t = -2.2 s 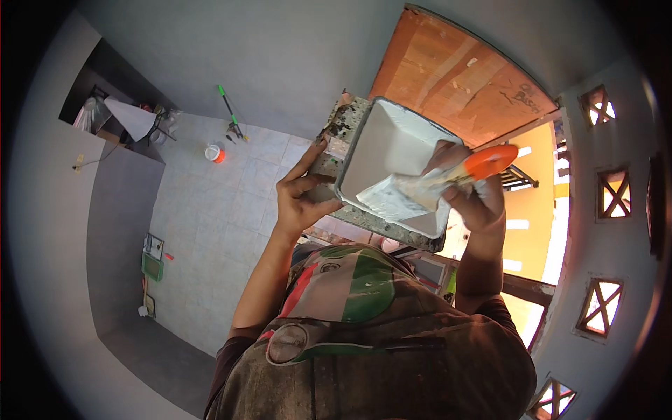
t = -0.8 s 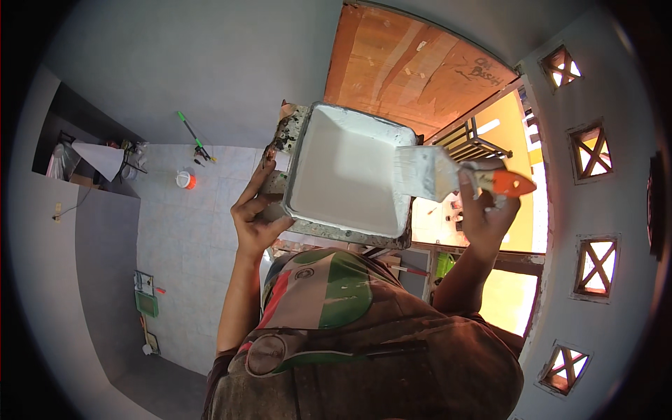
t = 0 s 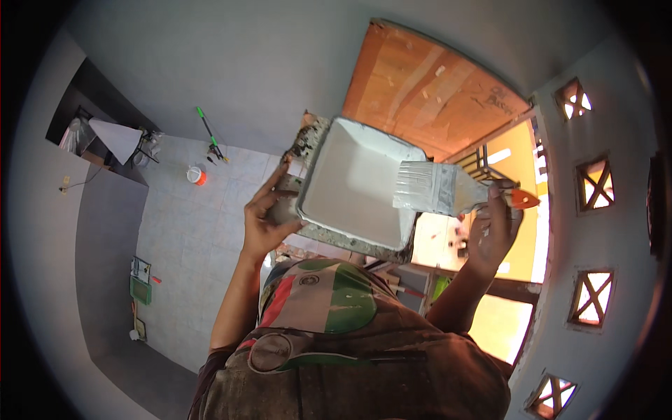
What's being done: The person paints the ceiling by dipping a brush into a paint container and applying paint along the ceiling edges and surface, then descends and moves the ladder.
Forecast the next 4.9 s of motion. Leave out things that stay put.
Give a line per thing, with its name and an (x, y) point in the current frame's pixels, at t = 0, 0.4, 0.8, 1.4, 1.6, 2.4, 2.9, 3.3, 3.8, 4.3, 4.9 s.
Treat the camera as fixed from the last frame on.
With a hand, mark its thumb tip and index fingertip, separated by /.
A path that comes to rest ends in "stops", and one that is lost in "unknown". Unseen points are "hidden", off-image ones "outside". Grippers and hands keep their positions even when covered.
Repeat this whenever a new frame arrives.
paint brush with orange handle tip: (460, 191) (420, 153) (365, 122) (148, 57) hidden hidden hidden hidden hidden hidden hidden
left hand: (304, 223)/(296, 195) (314, 258)/(304, 210) (344, 145)/(374, 140) (145, 53)/(165, 56) unknown
right hand: (489, 196)/(502, 184) (460, 192)/(450, 166) (367, 209)/(396, 154) (458, 194)/(469, 168) (471, 184)/(480, 164) (479, 196)/(487, 183) (454, 184)/(461, 171) (451, 184)/(456, 172) (441, 183)/(447, 171) (458, 204)/(466, 192) (453, 193)/(460, 182)

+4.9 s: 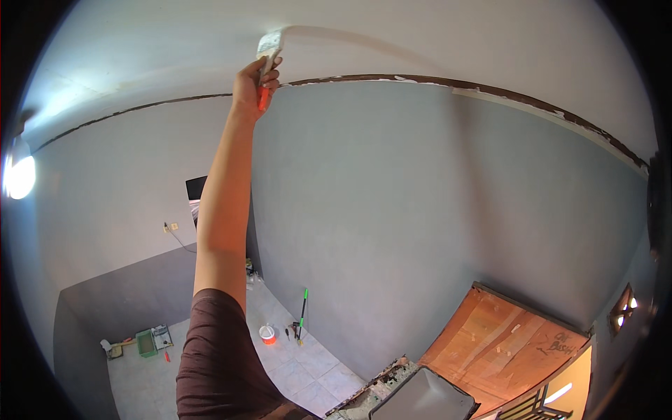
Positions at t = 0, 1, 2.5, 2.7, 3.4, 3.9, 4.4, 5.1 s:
paint brush with orange handle tip: (267, 65) (309, 67) (280, 44) (298, 50) (325, 65) (226, 71) (187, 64) (398, 358)
left hand: (265, 60)/(276, 58) (308, 62)/(317, 67) (270, 46)/(291, 47) (291, 50)/(309, 53) (320, 61)/(336, 69) (221, 73)/(241, 68) (178, 65)/(198, 61) (385, 362)/(395, 369)
right hand: outside/(496, 419) outside outside outside outside outside outside/(490, 415) outside

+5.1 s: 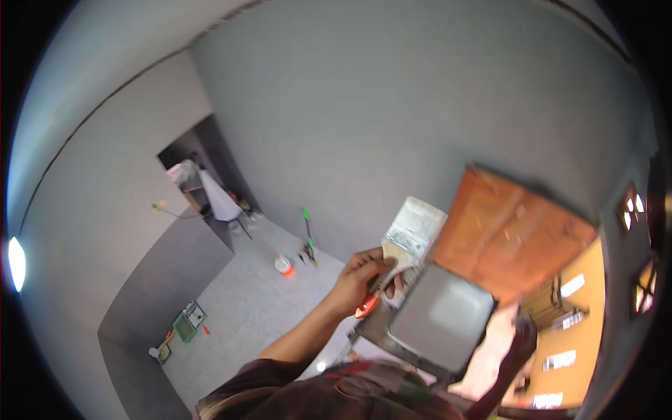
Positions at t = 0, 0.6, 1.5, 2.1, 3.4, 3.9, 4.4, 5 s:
paint brush with orange handle tip: (401, 252) (443, 323) (492, 319) (489, 320) (486, 322) (486, 320) (495, 313) (491, 315)
left hand: (388, 259)/(401, 266) (436, 315)/(439, 316) (418, 298)/(423, 299) (411, 296)/(410, 275) (412, 287)/(412, 280) (407, 280)/(409, 275) (377, 302)/(393, 290) (374, 303)/(393, 288)
right hand: (518, 328)/(518, 322) (439, 351)/(452, 329) (483, 329)/(490, 326) (494, 330)/(504, 320) (497, 328)/(498, 333) (484, 327)/(501, 321) (492, 309)/(506, 309) (477, 325)/(507, 319)

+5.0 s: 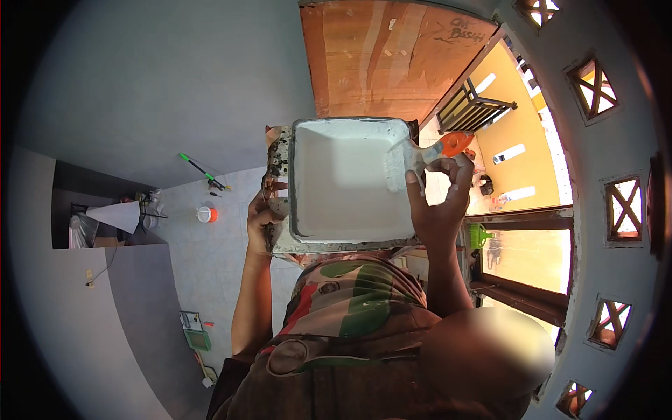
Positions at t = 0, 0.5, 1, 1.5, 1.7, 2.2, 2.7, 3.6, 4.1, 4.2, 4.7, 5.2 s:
left hand: (275, 217)/(284, 184) (279, 215)/(284, 191) (283, 223)/(282, 195) (307, 222)/(300, 187) (313, 213)/(295, 181) (299, 199)/(301, 177) (288, 190)/(301, 183) (287, 195)/(300, 189) (287, 196)/(301, 187) (288, 195)/(302, 185) (282, 193)/(310, 188) (276, 173)/(296, 176)
right hand: (410, 176)/(446, 152) (442, 225)/(429, 213) (433, 228)/(427, 219) (436, 224)/(451, 210) (422, 202)/(438, 186) (403, 187)/(416, 165) (440, 202)/(450, 177) unknown

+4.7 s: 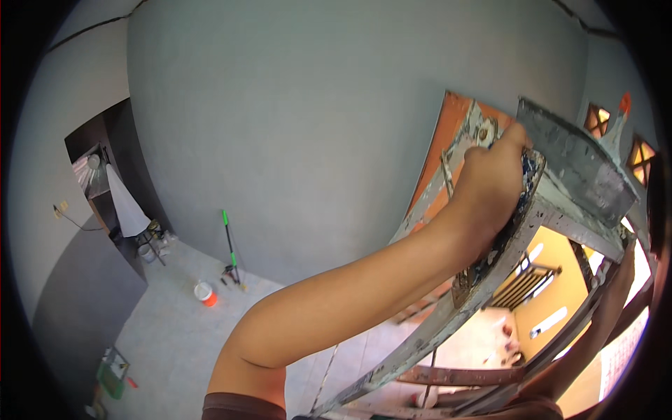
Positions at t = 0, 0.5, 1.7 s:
paint-splattered metal stepladder: (472, 294) (472, 294) (469, 350)
left hand: (521, 137)/(531, 172) (517, 108)/(527, 137) (498, 118)/(499, 163)
right hand: (629, 252)/(625, 238) (630, 239)/(616, 230) (614, 235)/(605, 234)

